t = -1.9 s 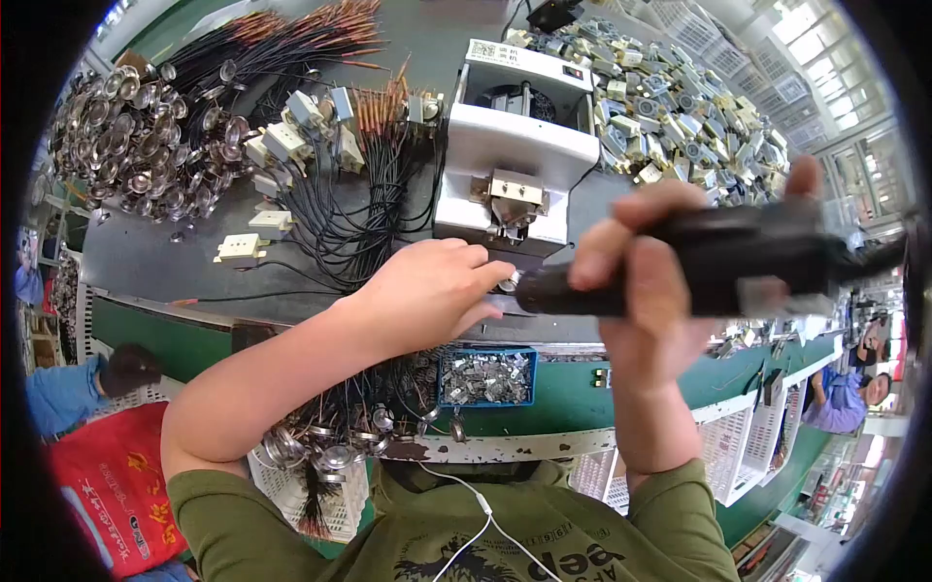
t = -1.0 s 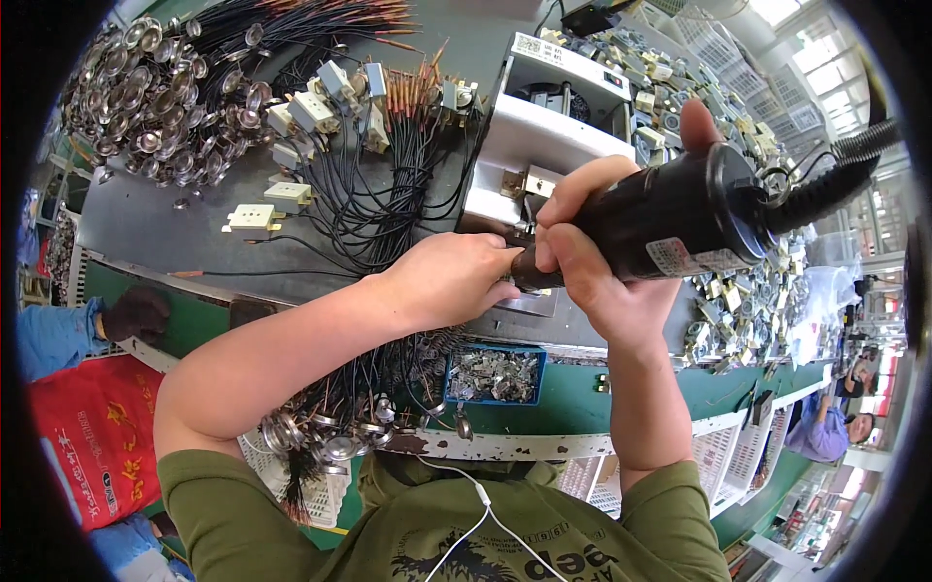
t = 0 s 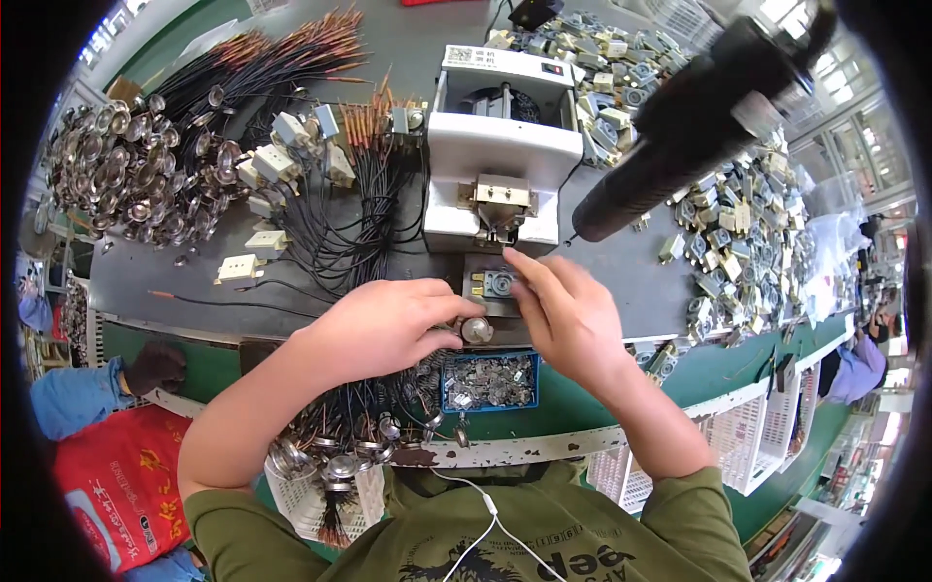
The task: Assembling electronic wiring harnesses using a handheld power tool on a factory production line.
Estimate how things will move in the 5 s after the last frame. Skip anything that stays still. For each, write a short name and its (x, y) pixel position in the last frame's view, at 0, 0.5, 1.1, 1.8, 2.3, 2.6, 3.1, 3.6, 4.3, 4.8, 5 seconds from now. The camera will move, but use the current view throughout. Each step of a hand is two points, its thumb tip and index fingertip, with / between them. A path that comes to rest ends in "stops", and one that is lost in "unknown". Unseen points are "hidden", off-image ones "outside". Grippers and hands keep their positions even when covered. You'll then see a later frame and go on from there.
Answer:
round metal disc with black lead: (476, 330) (477, 337) (496, 328) (495, 318) (496, 316) (497, 317) (496, 317) (465, 321) (496, 318) stops
left hand: (454, 347)/(475, 313) (457, 353)/(475, 319) (473, 341)/(496, 314) (477, 336)/(497, 307) (478, 336)/(499, 304) (478, 335)/(499, 304) (477, 337)/(496, 306) (441, 336)/(476, 306) (475, 334)/(497, 305) stops
right hand: (514, 295)/(515, 261) (532, 280)/(518, 286) (555, 277)/(554, 268) (606, 256)/(587, 277) (602, 257)/(580, 260) (581, 259)/(572, 241) (576, 259)/(568, 243) (554, 268)/(546, 252) (606, 256)/(588, 278) stops

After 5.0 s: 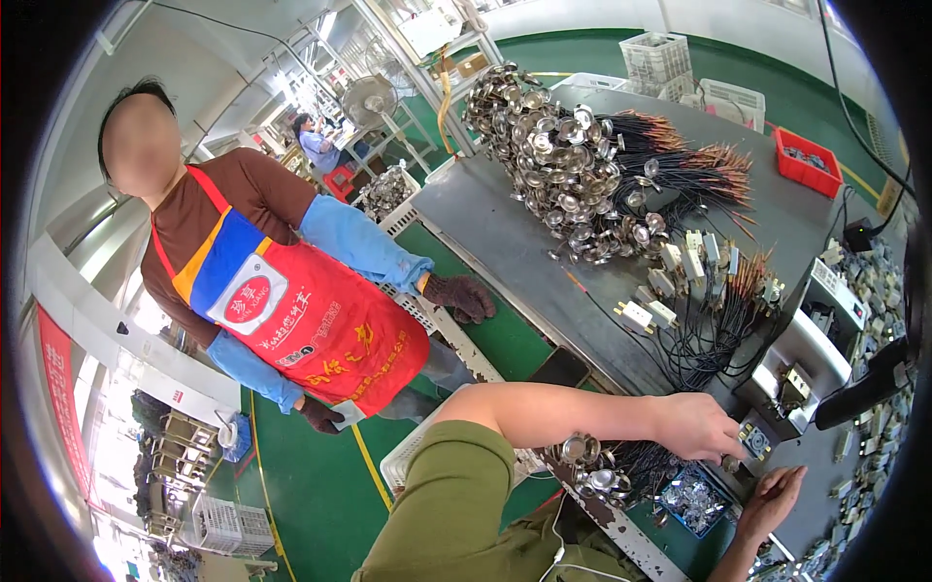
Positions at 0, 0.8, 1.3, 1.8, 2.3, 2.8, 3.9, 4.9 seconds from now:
right hand: (805, 470)/(782, 480) (788, 467)/(793, 449) (786, 464)/(794, 449) (787, 463)/(796, 447) (787, 465)/(796, 446) (787, 465)/(796, 446) (787, 468)/(789, 457) (789, 468)/(790, 455)

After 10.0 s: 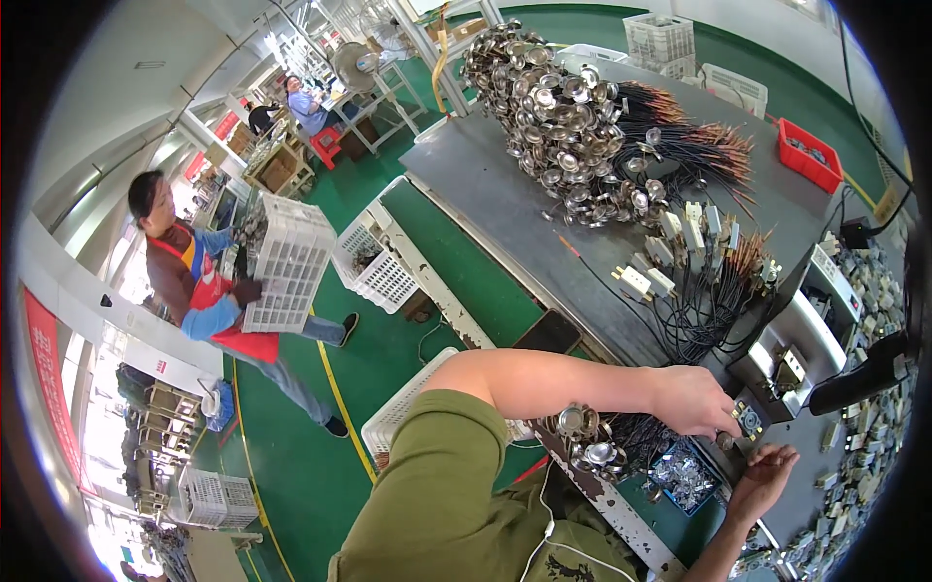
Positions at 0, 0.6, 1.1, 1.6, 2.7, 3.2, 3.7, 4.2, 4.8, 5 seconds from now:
left hand: (706, 443)/(733, 435) (708, 444)/(735, 437) (697, 438)/(730, 436) (692, 432)/(726, 434) (713, 436)/(738, 428) (715, 436)/(740, 428) (715, 438)/(740, 429) (715, 438)/(739, 430) (702, 431)/(735, 430) (699, 423)/(731, 420)
right hand: (793, 454)/(782, 448) (792, 456)/(770, 473) (778, 460)/(754, 476) (781, 499)/(792, 490) (781, 443)/(784, 433) (790, 450)/(789, 446) (790, 451)/(790, 445) (789, 454)/(787, 449) (812, 556)/(792, 559) (794, 581)/(800, 577)

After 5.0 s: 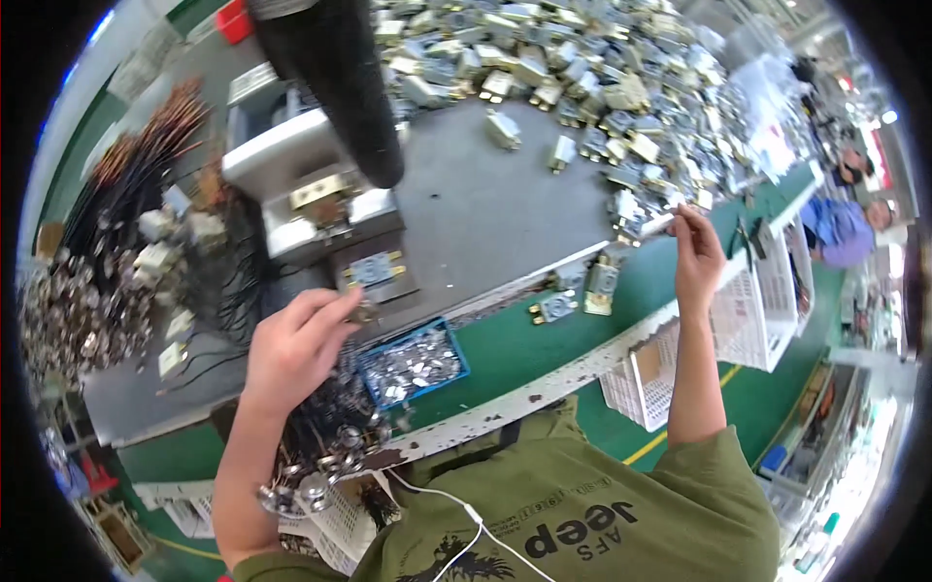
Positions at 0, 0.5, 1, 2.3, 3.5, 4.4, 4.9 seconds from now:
round metal disc with black lead: (363, 310) (400, 284) (376, 278) (336, 291) (324, 294) (327, 299) (360, 279)
left hand: (354, 330)/(363, 294) (371, 318)/(376, 284) (363, 310)/(363, 272) (314, 314)/(326, 270) (309, 318)/(316, 272) (303, 327)/(307, 279) (347, 314)/(341, 266)
right hand: (679, 223)/(678, 212) (688, 251)/(687, 236) unknown

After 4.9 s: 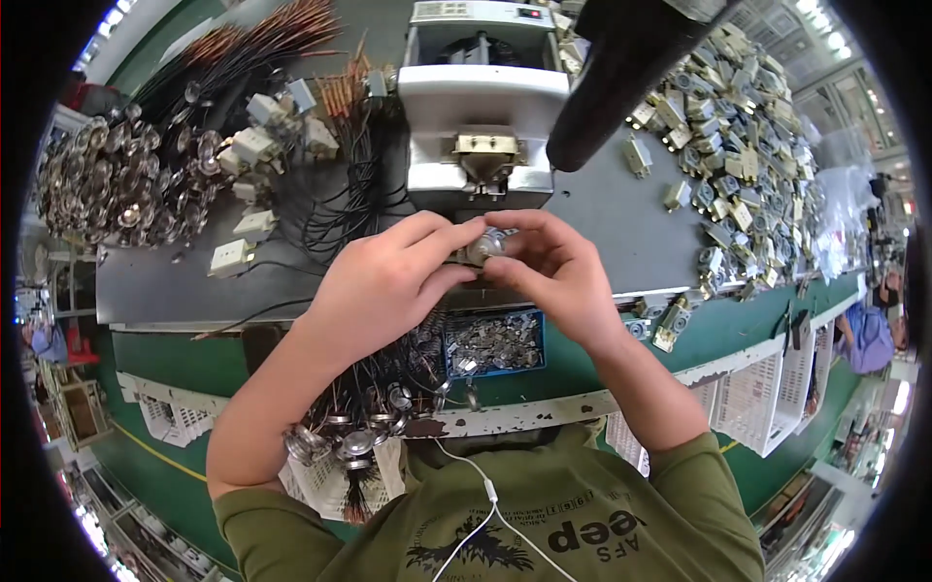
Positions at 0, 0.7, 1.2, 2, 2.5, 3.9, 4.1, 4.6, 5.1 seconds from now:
black electric screwdriver: (626, 65) (626, 65) (626, 65) (674, 128) (675, 126) (593, 137) (575, 125) (451, 127) (407, 131)
round metal disc with black lead: (485, 246) (530, 237) (454, 218) (498, 238) (503, 238) (507, 242) (506, 238) hidden hidden
left hand: (458, 276)/(473, 227) (503, 275)/(508, 236) (443, 249)/(451, 208) (484, 258)/(492, 224) (488, 258)/(491, 225) (494, 259)/(480, 240) (493, 254)/(477, 234) (427, 238)/(427, 207) (421, 233)/(421, 199)
right hand: (488, 271)/(485, 219) (539, 246)/(541, 197) (626, 186)/(655, 126) (607, 96)/(633, 9) (851, 145)/outside (502, 131)/outside (475, 159)/(520, 60) (405, 199)/(462, 3) (376, 203)/(411, 26)

